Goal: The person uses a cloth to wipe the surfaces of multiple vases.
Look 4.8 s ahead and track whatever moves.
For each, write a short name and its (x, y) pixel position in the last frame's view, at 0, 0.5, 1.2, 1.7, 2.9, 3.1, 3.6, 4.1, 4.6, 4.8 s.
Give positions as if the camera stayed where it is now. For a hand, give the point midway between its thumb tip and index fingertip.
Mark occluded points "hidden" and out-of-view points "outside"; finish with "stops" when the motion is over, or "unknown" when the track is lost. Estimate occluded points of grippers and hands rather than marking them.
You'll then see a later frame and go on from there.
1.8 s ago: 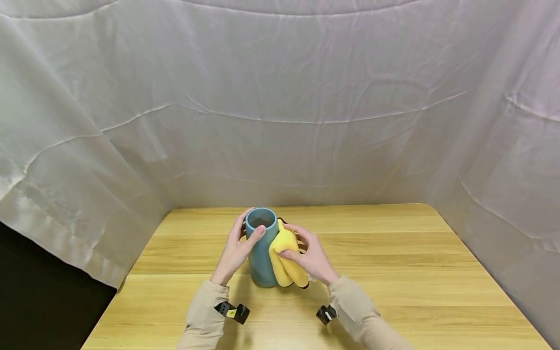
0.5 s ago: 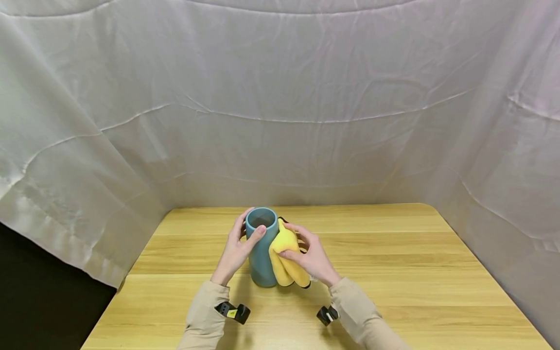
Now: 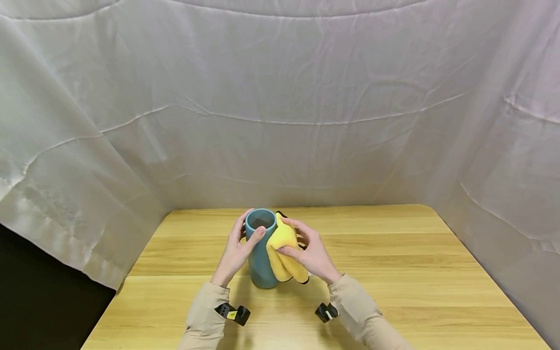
yellow cloth: (285, 251) (287, 259) (288, 266) (285, 252) (288, 266) stops
right hand: (280, 233) (282, 242) (283, 247) (280, 234) (283, 249) stops

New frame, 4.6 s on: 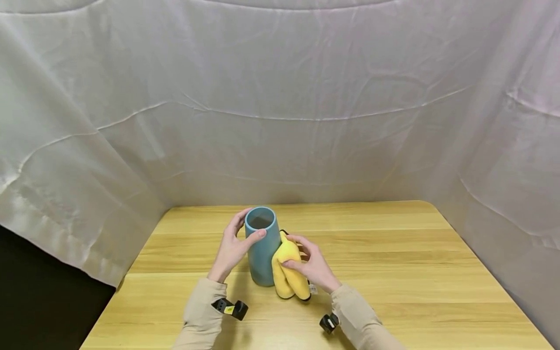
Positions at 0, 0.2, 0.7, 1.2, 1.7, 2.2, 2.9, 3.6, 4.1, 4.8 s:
yellow cloth: (290, 266) (289, 266) (287, 253) (285, 248) (289, 264) (289, 266) (285, 252) (289, 266) (289, 265) (285, 251)
right hand: (284, 249) (284, 248) (281, 234) (280, 230) (283, 246) (284, 248) (280, 233) (283, 248) (283, 248) (280, 233)

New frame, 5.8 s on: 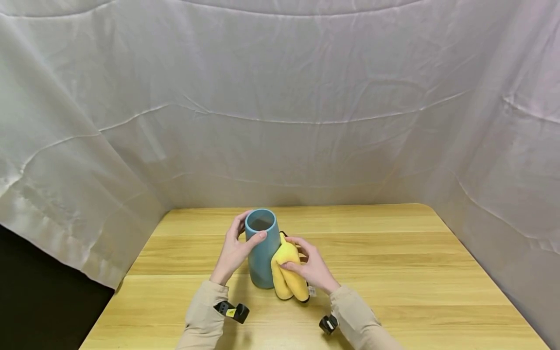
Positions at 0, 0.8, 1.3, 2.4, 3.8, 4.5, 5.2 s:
yellow cloth: (289, 268) (285, 251) (287, 260) (288, 260) (289, 266) stops
right hand: (283, 251) (280, 233) (282, 242) (282, 242) (283, 249) stops

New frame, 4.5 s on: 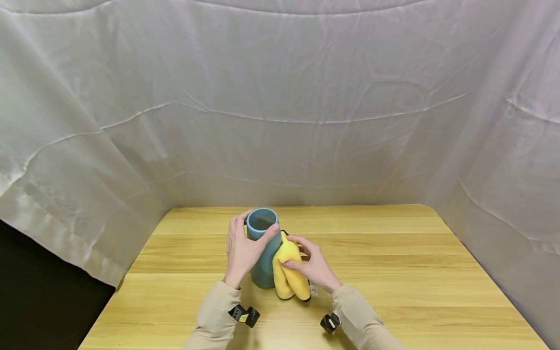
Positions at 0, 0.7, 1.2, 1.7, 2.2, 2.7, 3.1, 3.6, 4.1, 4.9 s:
yellow cloth: (290, 267) (289, 268) (288, 267) (288, 267) (288, 268) (288, 268) (288, 266) (284, 250) (286, 259) (288, 267)
right hand: (285, 249) (284, 250) (283, 250) (283, 250) (283, 251) (283, 251) (282, 248) (279, 231) (281, 241) (282, 249)

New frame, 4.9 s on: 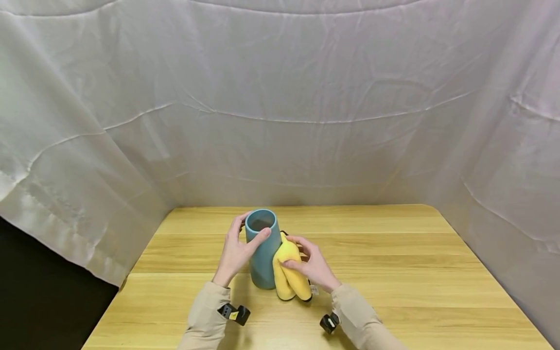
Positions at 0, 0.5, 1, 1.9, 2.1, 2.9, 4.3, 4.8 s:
yellow cloth: (290, 267) (287, 256) (288, 258) (289, 268) (289, 268) (286, 255) (289, 271) (289, 267)
right hand: (284, 249) (282, 238) (282, 239) (284, 249) (284, 249) (281, 236) (284, 252) (284, 249)

